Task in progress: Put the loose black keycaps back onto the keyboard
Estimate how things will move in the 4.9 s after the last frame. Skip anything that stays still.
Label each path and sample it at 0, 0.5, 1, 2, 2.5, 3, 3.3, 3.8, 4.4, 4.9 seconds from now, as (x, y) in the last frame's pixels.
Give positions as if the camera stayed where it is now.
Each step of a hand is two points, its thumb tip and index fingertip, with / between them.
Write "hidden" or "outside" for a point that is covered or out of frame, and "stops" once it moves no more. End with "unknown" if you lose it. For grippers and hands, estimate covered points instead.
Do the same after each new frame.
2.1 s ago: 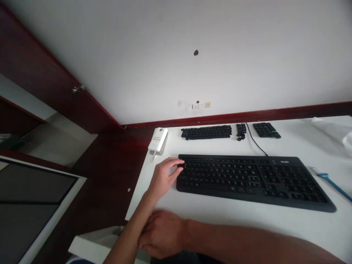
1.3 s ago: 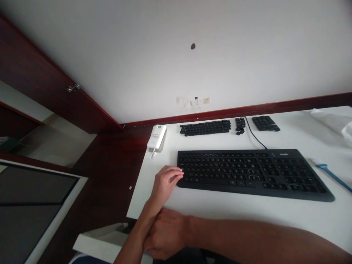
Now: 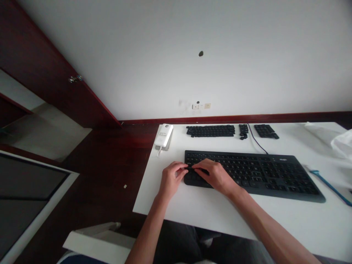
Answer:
left hand: (187, 170)/(189, 167) (186, 171)/(188, 170) (186, 172)/(189, 172) (185, 173)/(189, 174) (186, 170)/(188, 170) (186, 170)/(187, 157) (186, 170)/(189, 157) (185, 169)/(189, 161) (200, 192)/(202, 176) (200, 192)/(203, 177)
right hand: (197, 170)/(191, 169) (197, 171)/(192, 169) (197, 172)/(193, 172) (195, 174)/(191, 176) (195, 175)/(192, 176) (194, 175)/(193, 178) (196, 177)/(193, 178) (202, 176)/(196, 173) (217, 187)/(210, 182) (215, 186)/(209, 182)

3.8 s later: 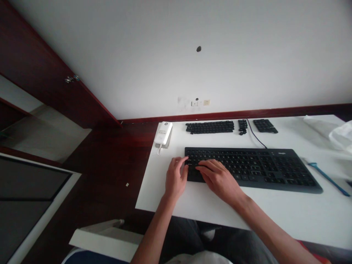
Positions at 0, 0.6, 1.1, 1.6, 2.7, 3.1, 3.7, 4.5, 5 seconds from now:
left hand: (185, 166)/(188, 157) (200, 187)/(202, 172) (200, 188)/(202, 173) (201, 188)/(203, 175) (199, 186)/(202, 174) (198, 188)/(198, 171) (196, 185)/(194, 169) (192, 183)/(188, 164) (189, 174)/(183, 159)
right hand: (202, 172)/(196, 169) (217, 182)/(210, 177) stops

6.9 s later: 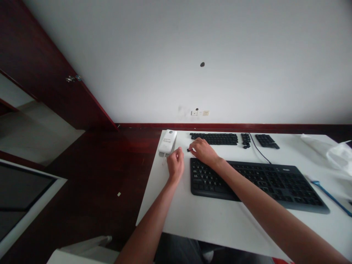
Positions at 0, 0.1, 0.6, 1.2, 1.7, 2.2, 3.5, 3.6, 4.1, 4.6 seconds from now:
black keycap: (189, 150) (190, 150) (199, 170) (196, 171) stops
left hand: (180, 148)/(182, 159) (180, 148)/(183, 159) (182, 149)/(183, 159) (184, 149)/(183, 161) stops
right hand: (192, 150)/(190, 151) (193, 151)/(190, 151) (202, 175)/(197, 172) (202, 173)/(196, 174) (198, 172)/(195, 174) (199, 172)/(196, 174) (195, 172)/(194, 168) (195, 172)/(194, 169) (198, 171)/(196, 170) (198, 177)/(196, 175)

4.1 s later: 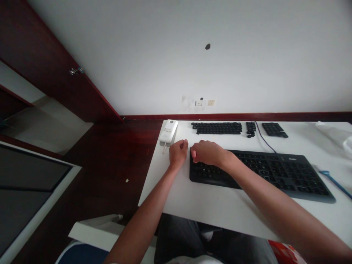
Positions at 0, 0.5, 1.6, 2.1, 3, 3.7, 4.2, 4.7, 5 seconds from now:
left hand: (186, 140)/(185, 151) (186, 139)/(183, 151) (185, 140)/(185, 150) (185, 140)/(183, 151) (185, 140)/(184, 151) (193, 151)/(192, 155) (194, 162)/(194, 162) stops

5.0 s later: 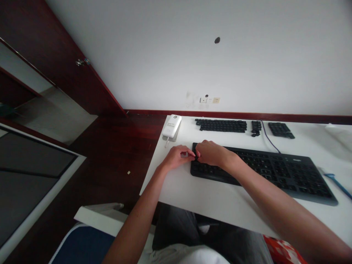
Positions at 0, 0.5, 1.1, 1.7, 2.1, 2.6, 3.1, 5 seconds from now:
left hand: (195, 159)/(195, 157) (195, 160)/(195, 157) (197, 159)/(190, 160) (197, 159)/(194, 159) (197, 159)/(193, 159) (195, 155)/(191, 158) (196, 154)/(192, 158) (191, 125)/(193, 136)

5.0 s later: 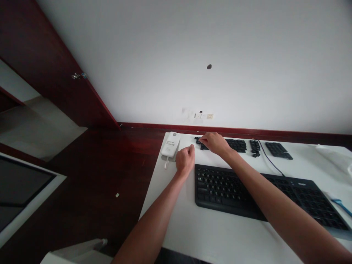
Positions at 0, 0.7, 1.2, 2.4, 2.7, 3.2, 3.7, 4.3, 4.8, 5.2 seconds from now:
black keycap: hidden (195, 149) (201, 172) (199, 177) stops

